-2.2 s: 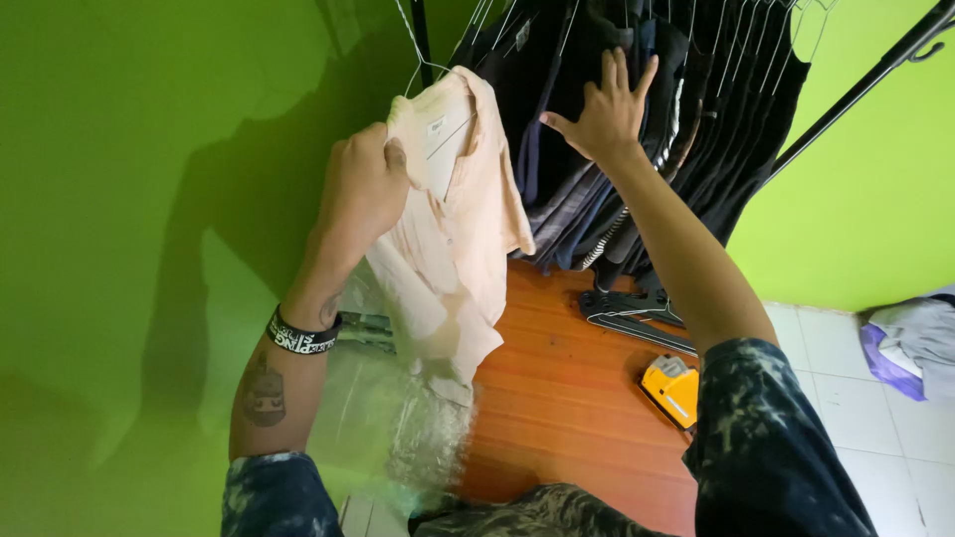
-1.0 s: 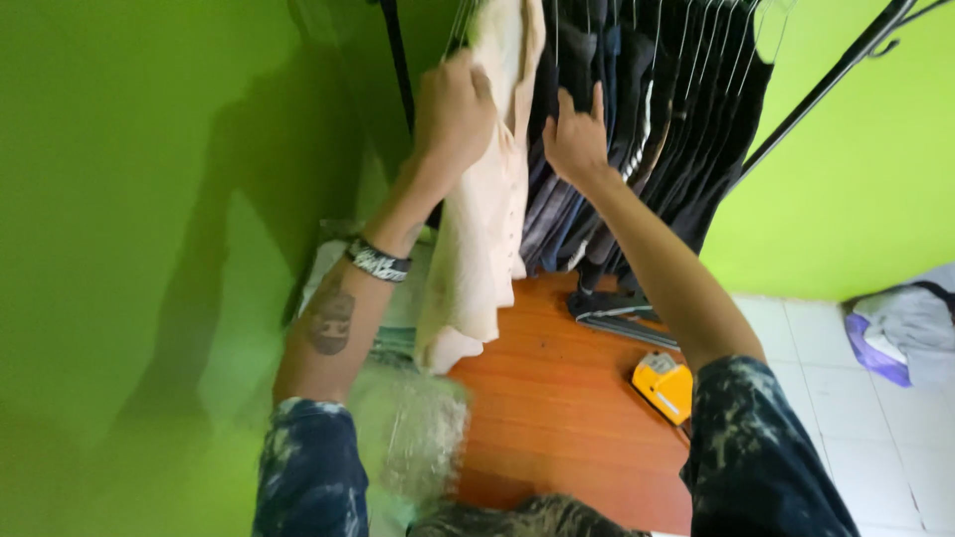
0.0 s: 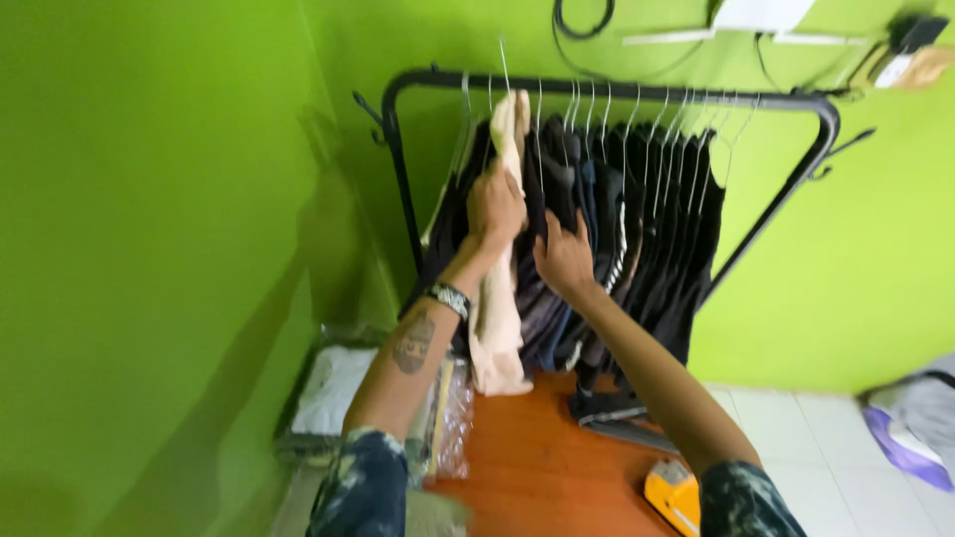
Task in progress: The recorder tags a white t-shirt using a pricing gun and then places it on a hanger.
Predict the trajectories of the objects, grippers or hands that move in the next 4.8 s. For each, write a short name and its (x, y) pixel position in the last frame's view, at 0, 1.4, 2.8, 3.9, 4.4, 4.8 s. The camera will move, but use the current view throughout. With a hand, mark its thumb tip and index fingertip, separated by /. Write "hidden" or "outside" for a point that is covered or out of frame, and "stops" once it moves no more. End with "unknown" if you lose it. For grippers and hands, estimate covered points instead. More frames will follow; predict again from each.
peach shirt on wire hanger: (500, 246) (518, 264) (505, 244) (496, 247) stops
left hand: (510, 166)/(508, 166) (508, 216)/(506, 212) (505, 232)/(511, 219) (462, 207)/(463, 188) (473, 200)/(477, 204) (477, 199)/(472, 189)
right hand: (538, 239)/(549, 210) (515, 257)/(524, 253) (535, 201)/(528, 199) (527, 218)/(518, 180) (521, 232)/(499, 199) (508, 231)/(495, 200)

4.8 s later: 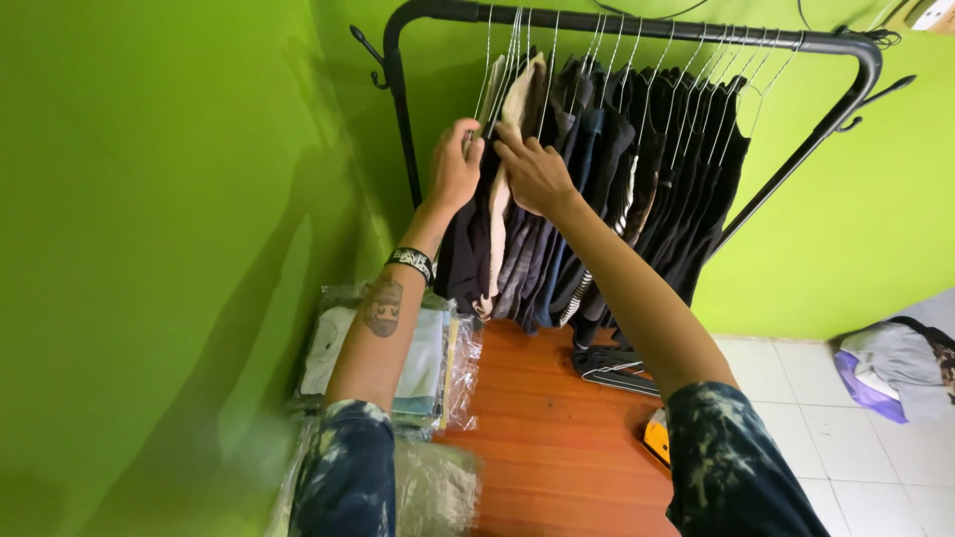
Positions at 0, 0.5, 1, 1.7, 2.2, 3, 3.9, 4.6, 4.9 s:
white t-shirt: (355, 354) (355, 354) (355, 354) (355, 354) (355, 354) (355, 354) (335, 302) (504, 375) (532, 406)
clear plastic shirt bag: (361, 351) (361, 351) (361, 351) (361, 351) (361, 351) (361, 351) (340, 301) (515, 367) (549, 397)
left hand: (477, 137)/(471, 126) (480, 134)/(475, 141) (481, 148)/(467, 129) (509, 149)/(506, 128) (475, 249)/(472, 216) (275, 274)/(276, 271) (279, 284)/(256, 285) (426, 336)/(437, 309) (468, 382)/(478, 357)
right hand: (511, 173)/(497, 139) (516, 175)/(494, 120) (520, 157)/(540, 114) (576, 143)/(564, 116) (574, 245)/(515, 243) (375, 303)/(382, 298) (405, 286)/(404, 261) (577, 394)/(565, 359) (622, 417)/(632, 383)

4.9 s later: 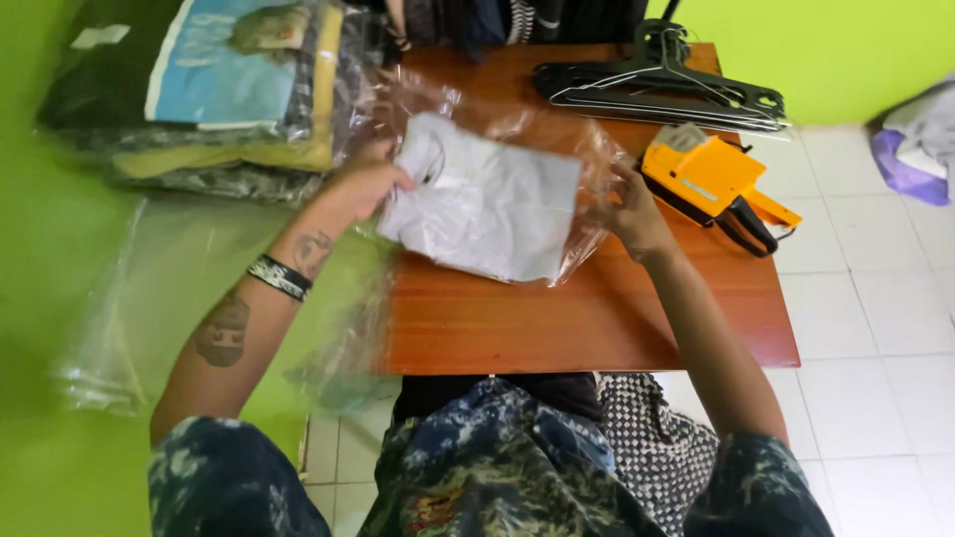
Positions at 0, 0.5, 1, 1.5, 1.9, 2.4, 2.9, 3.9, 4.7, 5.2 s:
white t-shirt: (482, 201) (482, 237) (472, 233) (472, 238) (491, 226) (548, 241) (551, 241) (534, 238) stops
clear plastic shirt bag: (500, 186) (503, 224) (500, 216) (489, 218) (502, 206) (454, 180) (372, 108) (539, 209) (542, 227) (535, 224)
left hand: (411, 184)/(421, 152) (424, 196)/(419, 187) (407, 189)/(390, 173) (410, 182)/(407, 187) (403, 169)/(404, 164) (370, 128)/(384, 115) (292, 4)/outside (491, 266)/(505, 248) (474, 263)/(454, 257) (467, 155)/(463, 178)
right hand: (591, 206)/(608, 166) (609, 271)/(587, 241) (654, 230)/(617, 211) (570, 226)/(555, 207) (586, 242)/(590, 211) (622, 231)/(633, 218) (618, 228)/(635, 197) (610, 262)/(611, 266) (627, 272)/(652, 261) (488, 319)/(472, 271)

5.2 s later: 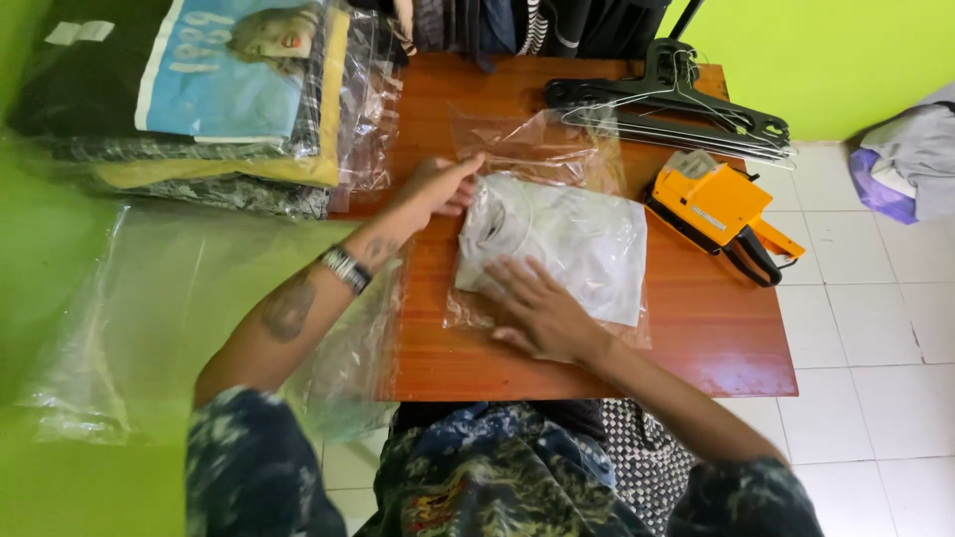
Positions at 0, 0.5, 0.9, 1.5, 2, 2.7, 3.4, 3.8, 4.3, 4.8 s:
clear plastic shirt bag: (545, 231) (545, 235) (541, 222) (537, 224) (530, 218) (508, 221) (524, 240) (565, 165) (505, 138) (368, 242)
left hand: (478, 157)/(471, 180) (462, 130)/(475, 148) (471, 130)/(471, 136) (514, 200)/(492, 151) (490, 171)/(465, 130) (470, 134)/(434, 87) (521, 119)/(531, 115) (479, 199)/(491, 165) (325, 139)/(331, 112) (218, 175)/(220, 176)
right hand: (495, 327)/(482, 278) (483, 342)/(463, 303) (473, 306)/(448, 267) (567, 214)/(594, 177) (565, 175)/(581, 145) (597, 135)/(600, 129) (563, 130)/(605, 30) (630, 23)/(638, 22) (652, 35)/(648, 33) (528, 159)/(527, 165)

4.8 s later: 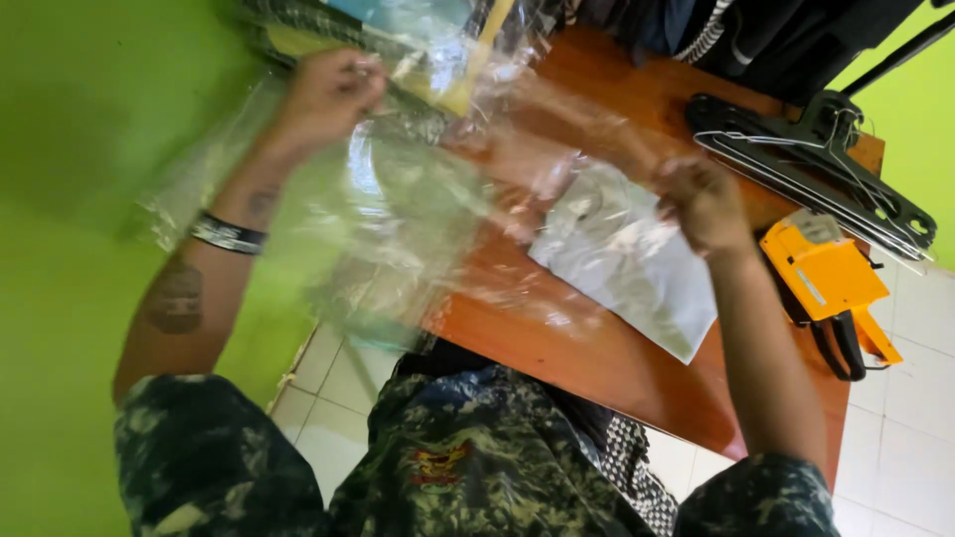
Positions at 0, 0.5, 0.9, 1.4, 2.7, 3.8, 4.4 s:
white t-shirt: (627, 257) (627, 257) (627, 257) (627, 257) (627, 257) (627, 257) (650, 259)
clear plastic shirt bag: (485, 194) (418, 235) (384, 235) (397, 230) (348, 225) (346, 229) (329, 196)
left hand: (383, 84)/(382, 85) (290, 130)/(297, 140) (297, 123)/(312, 127) (310, 137)/(311, 151) (185, 182)/(181, 184) (303, 164)/(259, 122) (538, 230)/(521, 214)
right hand: (670, 170)/(664, 176) (577, 198)/(577, 194) (475, 153)/(485, 123) (372, 51)/(401, 56) (433, 257)/(399, 210) (416, 244)/(409, 202) (618, 188)/(631, 157)

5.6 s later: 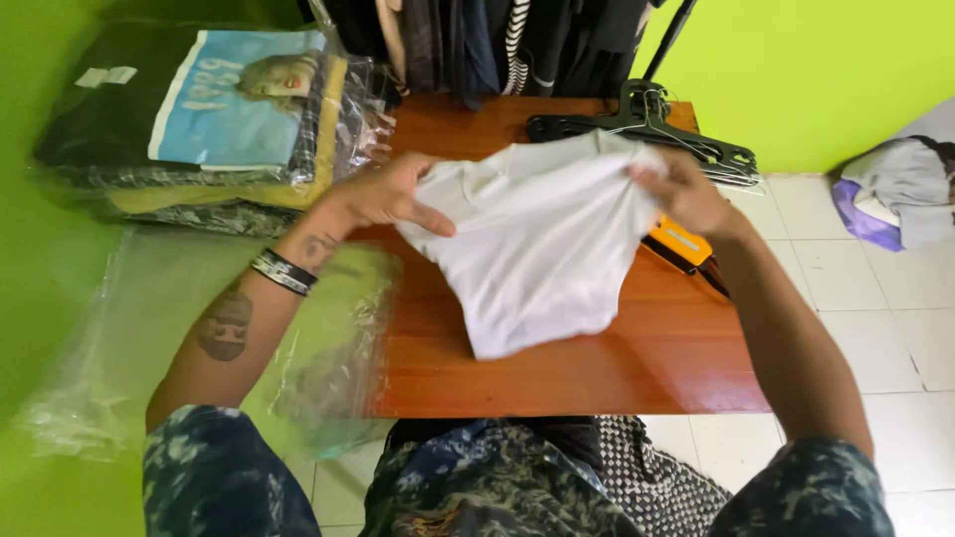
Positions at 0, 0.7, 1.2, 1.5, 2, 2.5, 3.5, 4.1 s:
white t-shirt: (537, 236) (600, 233) (549, 270) (550, 265) (563, 265) (570, 265) (558, 260) (609, 67)
left hand: (450, 236)/(474, 194) (495, 110)/(490, 123) (486, 162)/(465, 152) (479, 167)/(473, 141) (527, 181)/(529, 144) (506, 164)/(514, 149) (536, 130)/(546, 102) outside
right hand: (628, 188)/(615, 185) (767, 146)/(763, 111) (595, 235)/(594, 210) (606, 331)/(649, 310) (639, 291)/(631, 279) (641, 309)/(610, 311) (598, 176)/(600, 159) outside

